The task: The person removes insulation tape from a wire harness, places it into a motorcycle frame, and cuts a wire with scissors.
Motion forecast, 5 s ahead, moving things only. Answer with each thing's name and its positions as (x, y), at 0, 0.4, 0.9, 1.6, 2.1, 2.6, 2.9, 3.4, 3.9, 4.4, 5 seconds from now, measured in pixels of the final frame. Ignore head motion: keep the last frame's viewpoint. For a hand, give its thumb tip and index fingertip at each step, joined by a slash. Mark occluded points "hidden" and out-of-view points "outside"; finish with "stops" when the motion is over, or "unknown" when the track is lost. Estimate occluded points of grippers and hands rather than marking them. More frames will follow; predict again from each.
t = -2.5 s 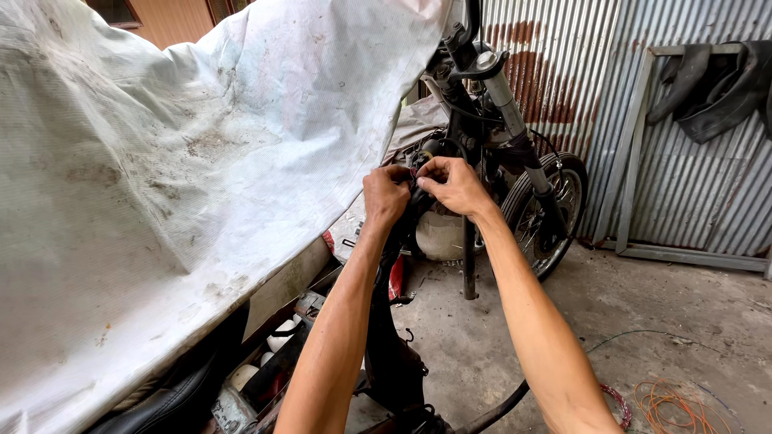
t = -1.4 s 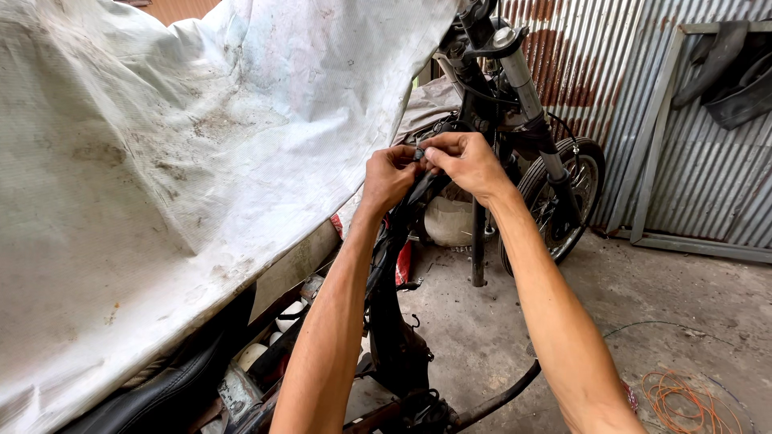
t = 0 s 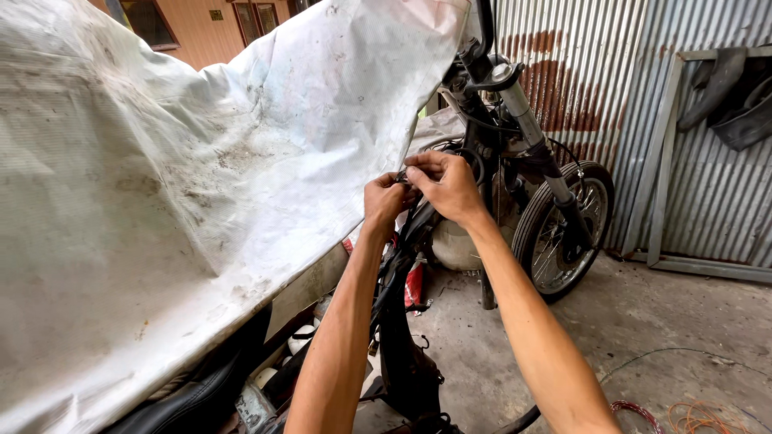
black insulation tape: (402, 176) (413, 187) (418, 190) (414, 192) (413, 170) (410, 185) (410, 193) (414, 189) (412, 176) (412, 181) (409, 183)
right hand: (407, 170)/(406, 164) (426, 188)/(427, 183) (422, 195)/(422, 187) (419, 189)/(422, 186) (418, 172)/(415, 164) (401, 192)/(403, 187) (408, 184)/(408, 179) (411, 190)/(412, 184) (413, 177)/(417, 171) (413, 169)/(414, 176) (413, 184)/(412, 174)

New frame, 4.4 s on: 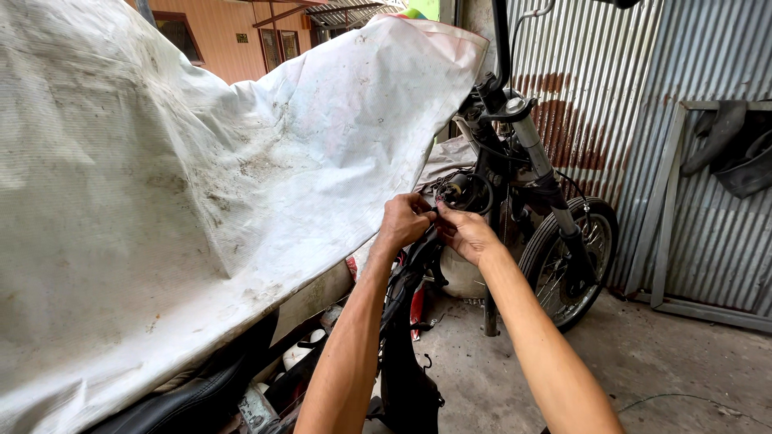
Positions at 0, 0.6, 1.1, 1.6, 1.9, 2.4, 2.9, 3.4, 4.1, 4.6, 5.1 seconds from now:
black insulation tape: (433, 215) (431, 216) (443, 227) (439, 214) (437, 209) (430, 224) (440, 227) (446, 203) (428, 225) (446, 237) (453, 221)
wire harness with red and black wires: (434, 221) (433, 216) (443, 220) (438, 219) (438, 216) (430, 223) (439, 225) (445, 210) (434, 228) (447, 233) (448, 228)
left hand: (435, 215)/(430, 209) (435, 218)/(431, 217) (442, 226)/(433, 219) (436, 224)/(433, 210) (434, 214)/(429, 208) (421, 226)/(428, 223) (439, 223)/(439, 222) (448, 210)/(443, 206) (430, 220)/(425, 228) (444, 231)/(439, 236) (453, 224)/(444, 217)
right hand: (435, 203)/(436, 209) (435, 218)/(435, 208) (442, 219)/(446, 210) (442, 208)/(450, 198) (445, 204)/(450, 206) (432, 220)/(434, 213) (442, 220)/(442, 213) (450, 206)/(450, 196) (439, 211)/(444, 218) (451, 240)/(447, 228) (456, 214)/(468, 204)

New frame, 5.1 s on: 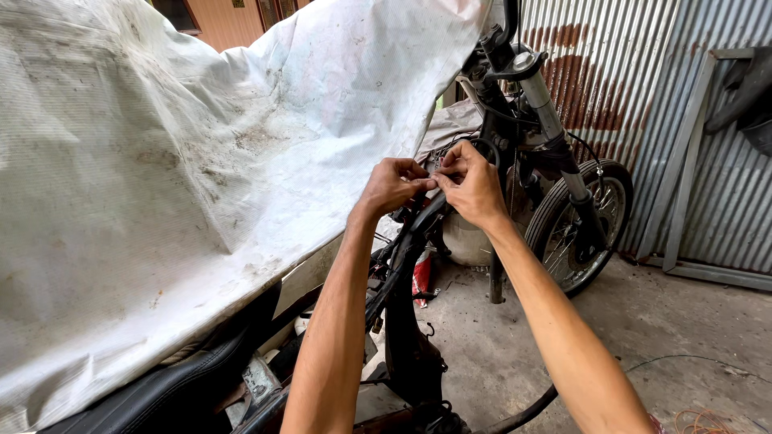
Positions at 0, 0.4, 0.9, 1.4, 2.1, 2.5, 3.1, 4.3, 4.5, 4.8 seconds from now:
black insulation tape: (433, 180) (414, 177) (414, 181) (425, 187) (425, 194) (422, 193) (415, 198) (423, 182) (420, 183) (414, 183)
wire harness with red and black wires: (428, 187) (407, 188) (423, 184) (427, 183) (430, 185) (427, 189) stops
left hand: (433, 183)/(426, 177) (417, 174)/(408, 176) (411, 177)/(407, 182) (422, 179)/(418, 190) (423, 200)/(420, 186) (422, 197)/(422, 181) (408, 201)/(415, 191) (421, 187)/(418, 179) (420, 189)/(414, 183) (415, 186)/(409, 185)
right hand: (435, 173)/(445, 163) (428, 174)/(448, 170) (428, 169)/(429, 172) (421, 190)/(421, 175) (426, 192)/(432, 179) (420, 182)/(427, 178) (427, 194)/(423, 179) (422, 184)/(439, 169) (428, 166)/(424, 190) (425, 175)/(423, 181)

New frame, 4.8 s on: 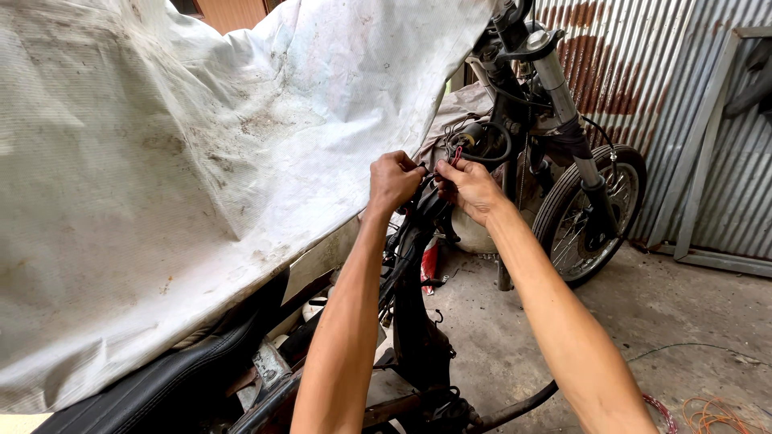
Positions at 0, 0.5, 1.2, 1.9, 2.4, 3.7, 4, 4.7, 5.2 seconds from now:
black insulation tape: (423, 170) (431, 181) (428, 181) (415, 172) (425, 184) (429, 183) (425, 181) (419, 179) (425, 186)
left hand: (425, 173)/(419, 172) (424, 183)/(438, 173) (427, 189)/(433, 176) (417, 177)/(413, 174) (422, 182)/(423, 172) (427, 191)/(430, 175) (427, 181)/(434, 179) (416, 176)/(413, 172) (420, 183)/(422, 175)
right hand: (435, 162)/(433, 167) (430, 180)/(432, 166) (435, 176)/(439, 171) (431, 162)/(435, 171) (424, 182)/(425, 166) (432, 193)/(449, 169) (428, 180)/(446, 167) (430, 166)/(430, 175) (424, 187)/(426, 167)

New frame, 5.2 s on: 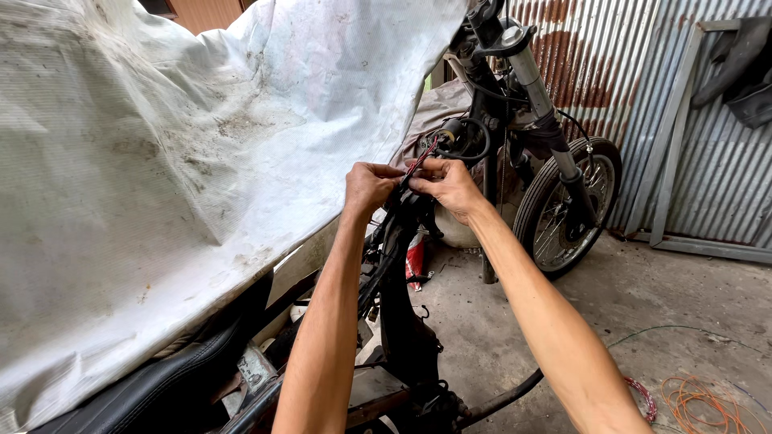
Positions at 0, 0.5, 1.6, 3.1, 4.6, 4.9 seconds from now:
black insulation tape: (404, 182) (409, 182) (405, 181) (391, 192) (406, 196) (401, 193)
wire harness with red and black wires: (409, 175) (413, 172) (409, 175) (400, 191) (406, 188) (406, 185)
left hand: (399, 179)/(401, 171) (406, 189)/(401, 171) (402, 181)/(399, 171) (382, 197)/(388, 185) (399, 201)/(399, 188) (401, 200)/(401, 188)
right hand: (402, 182)/(404, 163) (410, 183)/(419, 169) (415, 165)/(417, 163) (404, 180)/(406, 182) (408, 197)/(406, 172) (402, 193)/(409, 175)

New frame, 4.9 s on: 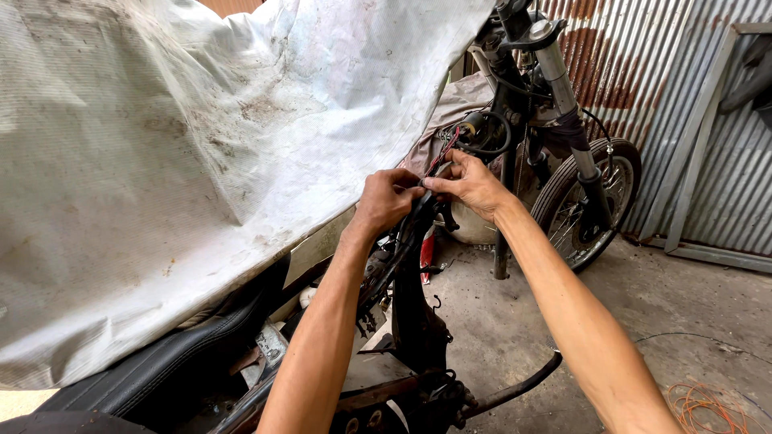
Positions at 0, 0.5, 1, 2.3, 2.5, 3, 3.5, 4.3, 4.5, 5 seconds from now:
black insulation tape: (422, 183) (425, 189) (427, 190) (422, 192) (419, 189) (422, 184) (403, 177) (392, 171) (396, 180) (411, 163)
wire harness with red and black wires: (428, 176) (427, 179) (427, 181) (427, 181) (428, 180) (432, 177) (416, 176) (405, 180) (406, 181) (417, 177)
left hand: (422, 190)/(422, 179) (418, 184)/(416, 178) (429, 200)/(421, 180) (421, 185)/(420, 180) (427, 198)/(423, 179) (428, 199)/(426, 187) (401, 170)/(396, 171) (389, 168)/(382, 171) (391, 186)/(385, 186) (410, 167)/(406, 155)
right hand: (424, 184)/(432, 166) (428, 185)/(428, 159) (426, 188)/(429, 163) (423, 191)/(424, 163) (425, 192)/(428, 175) (425, 189)/(427, 175) (424, 174)/(426, 173) (418, 168)/(421, 154) (420, 170)/(424, 154) (418, 181)/(417, 160)

